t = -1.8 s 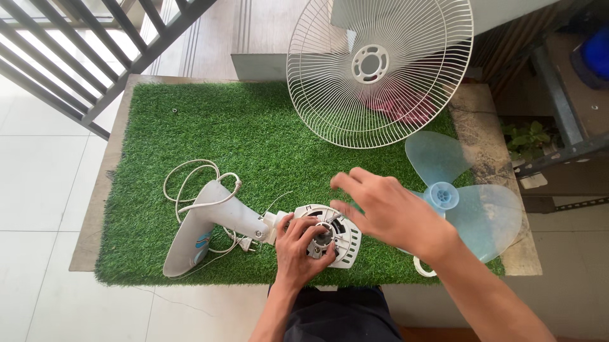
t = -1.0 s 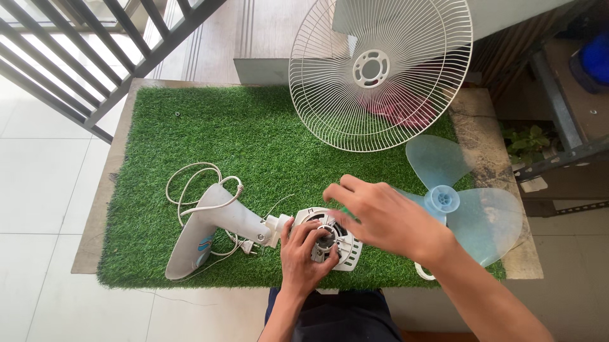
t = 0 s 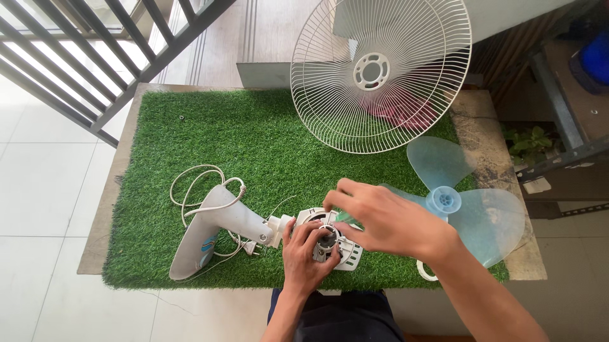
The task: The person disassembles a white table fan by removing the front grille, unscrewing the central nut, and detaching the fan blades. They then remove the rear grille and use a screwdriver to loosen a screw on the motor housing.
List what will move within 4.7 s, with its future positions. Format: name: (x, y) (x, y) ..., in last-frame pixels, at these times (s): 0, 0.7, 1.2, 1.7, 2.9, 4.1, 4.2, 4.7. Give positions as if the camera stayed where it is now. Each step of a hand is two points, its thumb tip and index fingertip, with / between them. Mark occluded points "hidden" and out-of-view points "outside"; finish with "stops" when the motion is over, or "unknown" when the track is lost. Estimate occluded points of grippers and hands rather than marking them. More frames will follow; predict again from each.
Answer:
left hand: (337, 246)/(328, 233) (336, 245)/(328, 233) (336, 244)/(326, 227) (341, 243)/(328, 215) stops
right hand: (335, 228)/(334, 208) (341, 226)/(334, 206) (333, 218)/(337, 196) (336, 219)/(332, 200) (338, 226)/(325, 210) (335, 216)/(337, 197) stops

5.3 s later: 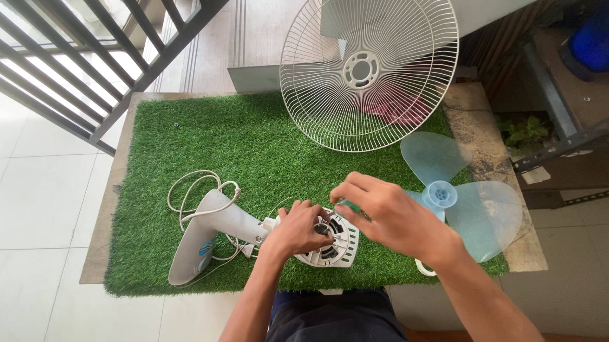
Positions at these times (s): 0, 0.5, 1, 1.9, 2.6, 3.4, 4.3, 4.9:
green-handled screwdriver: (346, 205) (395, 205) (404, 222) (432, 227) (406, 237) (394, 267) (395, 275) (371, 256)
small metal screw: hidden hidden (323, 213) (324, 194) (377, 238) (375, 273) hidden hidden
left hand: (332, 243)/(324, 221) (315, 218)/(327, 220) (319, 217)/(327, 221) (325, 196)/(326, 195) (373, 240)/(368, 229) (334, 247)/(335, 240) (313, 255)/(307, 242) (314, 253)/(306, 240)
right hand: (338, 213)/(338, 199) (395, 202)/(399, 190) (408, 217)/(410, 208) (446, 239)/(443, 241) (381, 253)/(381, 243) (377, 274)/(380, 271) (402, 299)/(395, 265) (375, 261)/(382, 245)

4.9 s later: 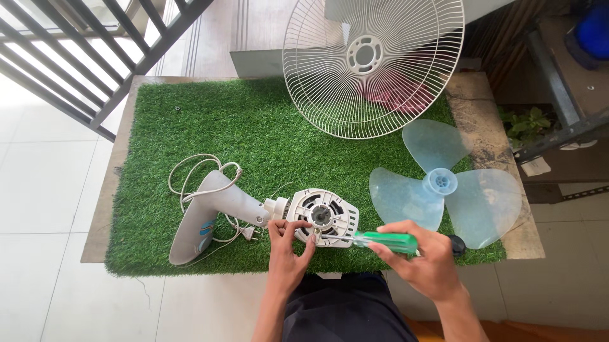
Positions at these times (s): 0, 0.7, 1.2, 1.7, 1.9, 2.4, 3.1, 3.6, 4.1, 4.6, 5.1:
green-handled screwdriver: (371, 239) (358, 225) (356, 226) (337, 219) (328, 221) (324, 215) (328, 219) (327, 226) (331, 217) (327, 220) (327, 228)
right hand: (375, 245)/(383, 229) (356, 234)/(364, 218) (353, 233)/(361, 219) (326, 227)/(339, 211) (324, 230)/(326, 213) (319, 225)/(321, 207) (319, 229)/(315, 210) (322, 241)/(317, 220) (313, 225)/(320, 207) (318, 232)/(320, 213) (319, 241)/(317, 219)

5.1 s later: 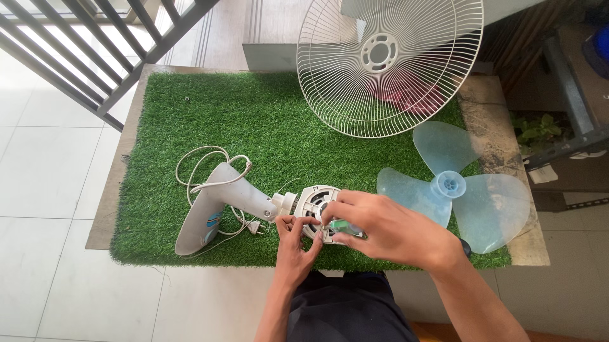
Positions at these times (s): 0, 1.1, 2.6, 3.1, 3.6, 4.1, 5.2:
green-handled screwdriver: (342, 226) (345, 225) (346, 220) (348, 214) (346, 219) (349, 216) (351, 222)
right hand: (333, 239)/(331, 216) (335, 231)/(342, 211) (336, 226)/(344, 207) (337, 221)/(345, 205) (346, 227)/(346, 210) (339, 221)/(348, 205) (360, 234)/(345, 214)

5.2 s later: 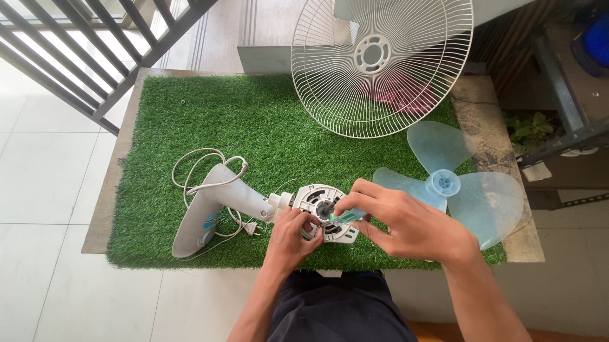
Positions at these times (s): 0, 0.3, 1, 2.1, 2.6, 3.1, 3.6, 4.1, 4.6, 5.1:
green-handled screwdriver: (344, 218) (340, 216) (340, 215) (338, 219) (349, 224) (400, 235) (403, 284) (401, 296) (413, 280) (408, 279)
small metal screw: hidden hidden hidden hidden (323, 229) (333, 245) (371, 274) (373, 292) (386, 248) hidden
left hand: (320, 232)/(313, 226) (320, 231)/(312, 226) (318, 232)/(317, 223) (319, 231)/(315, 223) (320, 233)/(316, 225) (332, 251)/(324, 247) (366, 281)/(366, 276) (370, 293)/(370, 292) (351, 276)/(356, 278) (327, 289)/(335, 279)
right hand: (353, 230)/(338, 210) (337, 230)/(332, 206) (337, 227)/(327, 201) (336, 236)/(320, 222) (344, 239)/(334, 227) (422, 244)/(428, 223) (378, 292)/(377, 275) (373, 300)/(373, 293) (386, 249)/(389, 246) (383, 250)/(384, 248)

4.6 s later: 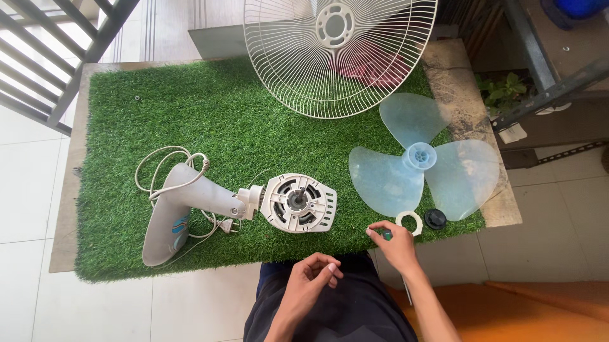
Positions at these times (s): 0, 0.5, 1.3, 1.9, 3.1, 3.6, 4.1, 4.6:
green-handled screwdriver: (396, 258) (391, 258) (377, 263) (354, 264) (346, 267) (345, 266) (341, 264) (351, 260)
left hand: (333, 265)/(339, 266) (301, 290)/(309, 278) (239, 326)/(233, 287) (274, 284)/(266, 260) (303, 233)/(294, 233) (302, 233)/(293, 233) (302, 233)/(292, 237) (267, 218)/(268, 212)
right hand: (368, 231)/(371, 227) (364, 233)/(366, 230) (348, 234)/(344, 230) (326, 227)/(323, 230) (320, 231)/(319, 233) (321, 228)/(320, 232) (319, 224)/(317, 230) (327, 224)/(324, 228)

